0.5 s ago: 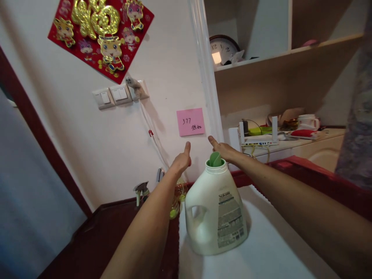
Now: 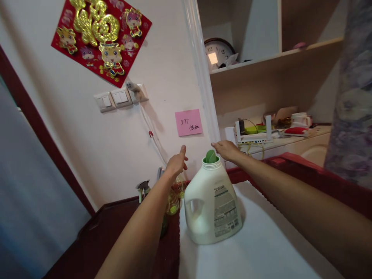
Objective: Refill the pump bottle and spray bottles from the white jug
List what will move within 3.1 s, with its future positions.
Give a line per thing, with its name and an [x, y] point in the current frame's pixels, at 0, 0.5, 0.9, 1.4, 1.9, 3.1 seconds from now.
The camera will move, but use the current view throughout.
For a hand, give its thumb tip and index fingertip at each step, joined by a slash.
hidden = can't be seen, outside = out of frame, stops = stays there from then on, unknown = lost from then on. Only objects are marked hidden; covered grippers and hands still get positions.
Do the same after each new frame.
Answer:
left hand: [184, 144]/[190, 160] [199, 196]/[194, 182] [197, 197]/[195, 189] [197, 196]/[195, 191] [199, 201]/[196, 194] [174, 215]/[175, 207]
right hand: [210, 146]/[212, 144] [226, 185]/[222, 179] [224, 205]/[219, 185] [225, 208]/[220, 187] [224, 206]/[221, 193] unknown

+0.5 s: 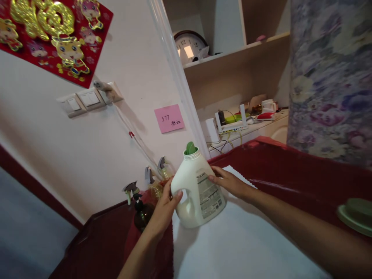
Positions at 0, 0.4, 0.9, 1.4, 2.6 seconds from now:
left hand: [183, 187]/[179, 176] [183, 189]/[182, 182] [183, 188]/[182, 184] [184, 192]/[183, 186] [160, 209]/[162, 201]
right hand: [208, 173]/[205, 168] [207, 191]/[203, 175] [208, 193]/[204, 176] [207, 192]/[205, 182] unknown

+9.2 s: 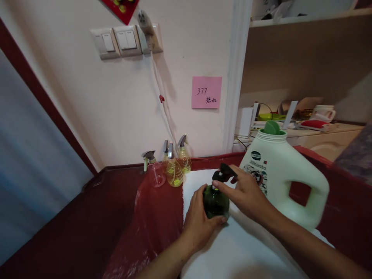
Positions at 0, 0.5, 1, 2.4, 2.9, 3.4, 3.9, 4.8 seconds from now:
dark green round bottle: [216, 203] [216, 202] [215, 202] [213, 201] [207, 195] [207, 196] stops
black pump head: [223, 174] [231, 173] [303, 190] [304, 266] [310, 265] hidden hidden hidden
white jug with green spout: [280, 180] [280, 180] [280, 180] [280, 180] [278, 179] [275, 178] [282, 186] [260, 182]
left hand: [225, 220]/[207, 185] [224, 220]/[207, 185] [222, 216]/[206, 184] [221, 209]/[204, 182] [214, 206]/[198, 180] [213, 210]/[198, 183] [214, 210]/[199, 182] [216, 212]/[200, 183]
right hand: [215, 180]/[218, 180] [226, 177]/[227, 173] [282, 198]/[278, 185] [314, 254]/[291, 234] [300, 180]/[296, 171] [286, 162]/[290, 156] [278, 169]/[276, 155] [267, 185]/[258, 166]

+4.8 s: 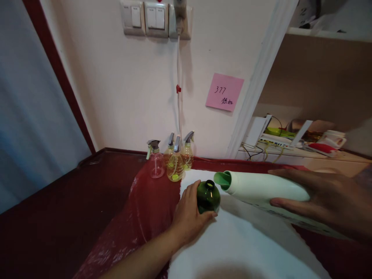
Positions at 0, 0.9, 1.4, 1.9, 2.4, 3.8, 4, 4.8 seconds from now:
white jug with green spout: [272, 192] [266, 190] [265, 189] [265, 188] [266, 188] [264, 186] stops
right hand: [276, 196]/[268, 176] [272, 197]/[267, 173] [274, 197]/[268, 172] [275, 196]/[269, 170] [274, 196]/[269, 171] [273, 196]/[266, 170] stops

